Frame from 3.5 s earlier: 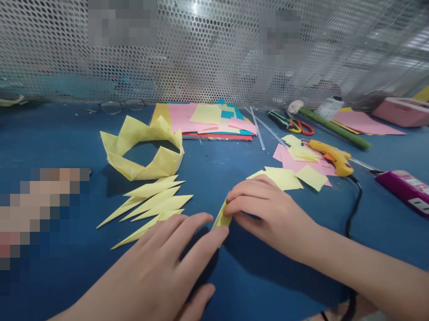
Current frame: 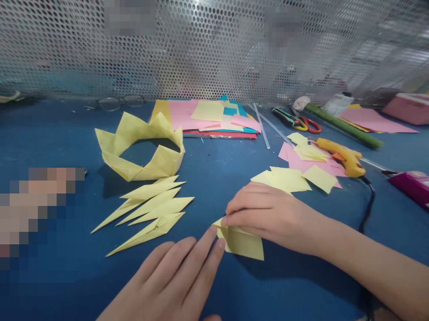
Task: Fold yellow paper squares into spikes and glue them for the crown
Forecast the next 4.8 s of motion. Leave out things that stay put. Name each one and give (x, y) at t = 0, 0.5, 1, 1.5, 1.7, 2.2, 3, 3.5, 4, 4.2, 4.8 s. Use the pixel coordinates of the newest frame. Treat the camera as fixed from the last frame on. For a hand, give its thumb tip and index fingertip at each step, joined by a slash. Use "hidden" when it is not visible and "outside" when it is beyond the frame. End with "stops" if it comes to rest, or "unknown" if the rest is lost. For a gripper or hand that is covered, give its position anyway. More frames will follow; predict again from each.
small yellow origami paper: (240, 237) (241, 237) (241, 237) (241, 237) (241, 236) (237, 230) (228, 224) stops
left hand: (218, 300)/(223, 248) (226, 305)/(224, 251) (226, 301)/(223, 249) (227, 306)/(226, 248) (214, 299)/(226, 249) (208, 298)/(224, 252) (202, 278)/(221, 250) (197, 274)/(212, 254) (198, 267)/(219, 246) (199, 270)/(218, 246) (195, 270)/(218, 243)
right hand: (235, 221)/(224, 226) (236, 223)/(226, 226) (233, 225)/(223, 225) (233, 220)/(232, 225) (240, 212)/(245, 223) (229, 260)/(230, 228) (231, 248)/(233, 251) (231, 238)/(230, 249) (231, 237)/(231, 249) (231, 237)/(233, 251) (232, 241)/(234, 253)

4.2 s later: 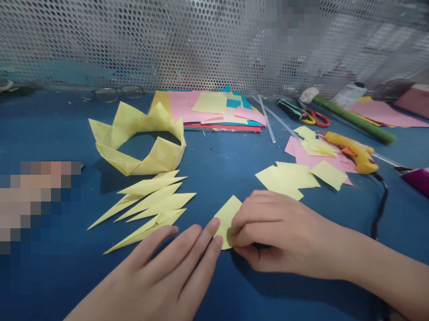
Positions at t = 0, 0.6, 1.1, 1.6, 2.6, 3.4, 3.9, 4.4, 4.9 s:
small yellow origami paper: (230, 222) (230, 222) (230, 223) (230, 222) (231, 220) (232, 219) (232, 218) (232, 220) (243, 237)
left hand: (201, 272)/(222, 246) (197, 272)/(222, 243) (197, 273)/(222, 244) (197, 277)/(224, 247) (192, 277)/(219, 249) (201, 273)/(223, 250) (201, 272)/(226, 244) (199, 272)/(227, 242) (196, 286)/(221, 256)
right hand: (236, 237)/(238, 252) (237, 241)/(239, 254) (237, 243)/(227, 249) (236, 244)/(228, 251) (227, 233)/(242, 237) (233, 225)/(250, 231) (237, 225)/(256, 226) (238, 215)/(243, 204) (228, 236)/(214, 220)

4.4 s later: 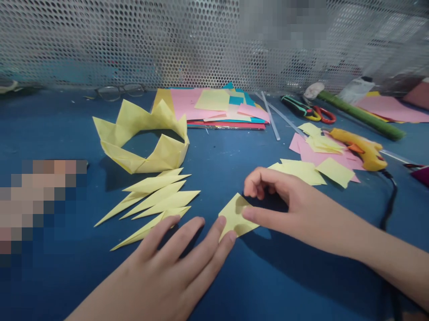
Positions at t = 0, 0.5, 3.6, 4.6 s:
small yellow origami paper: (238, 217) (249, 234) (256, 244) (258, 242)
left hand: (206, 268)/(233, 239) (203, 282)/(227, 253) (223, 298)/(234, 255) (217, 286)/(238, 258)
right hand: (244, 212)/(249, 201) (234, 233)/(219, 217) (253, 232)/(246, 239) (261, 237)/(266, 245)

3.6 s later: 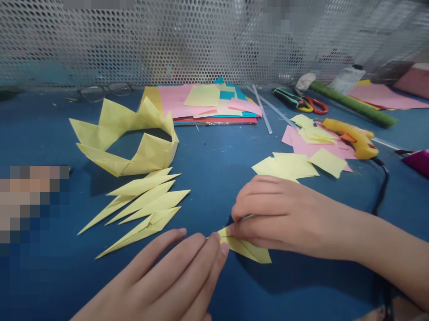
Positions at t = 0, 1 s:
left hand: (212, 301)/(224, 255) (207, 288)/(229, 258)
right hand: (241, 231)/(236, 237) (251, 235)/(257, 242)

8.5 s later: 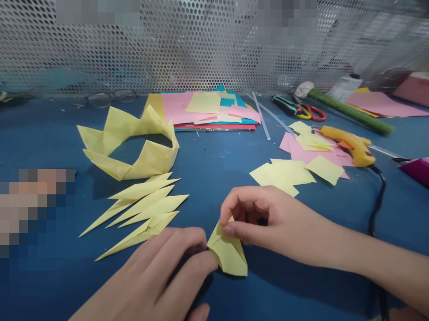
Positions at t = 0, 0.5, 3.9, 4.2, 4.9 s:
small yellow origami paper: (228, 249) (226, 240) (222, 234) stops
left hand: (202, 282)/(217, 260) (209, 294)/(219, 258) unknown
right hand: (220, 230)/(224, 231) (243, 226)/(231, 231) (228, 239)/(237, 243) (235, 237)/(230, 241) (235, 249)/(231, 253)

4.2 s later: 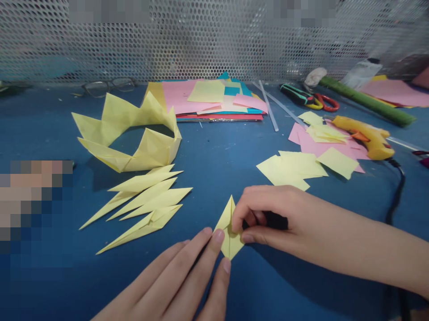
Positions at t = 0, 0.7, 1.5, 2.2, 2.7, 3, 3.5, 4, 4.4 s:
left hand: (203, 299)/(225, 263) (208, 301)/(227, 260) (225, 320)/(231, 258) (227, 306)/(232, 256) (209, 302)/(224, 261) (208, 301)/(226, 270) (211, 303)/(229, 266) (209, 299)/(225, 265) (205, 297)/(226, 267)
right hand: (242, 232)/(238, 237) (243, 246)/(239, 250) (246, 253)/(243, 249) (241, 244)/(241, 249) (230, 243)/(236, 244) (230, 240)/(240, 243) (229, 238)/(242, 238) (231, 231)/(243, 234) (239, 223)/(245, 228)

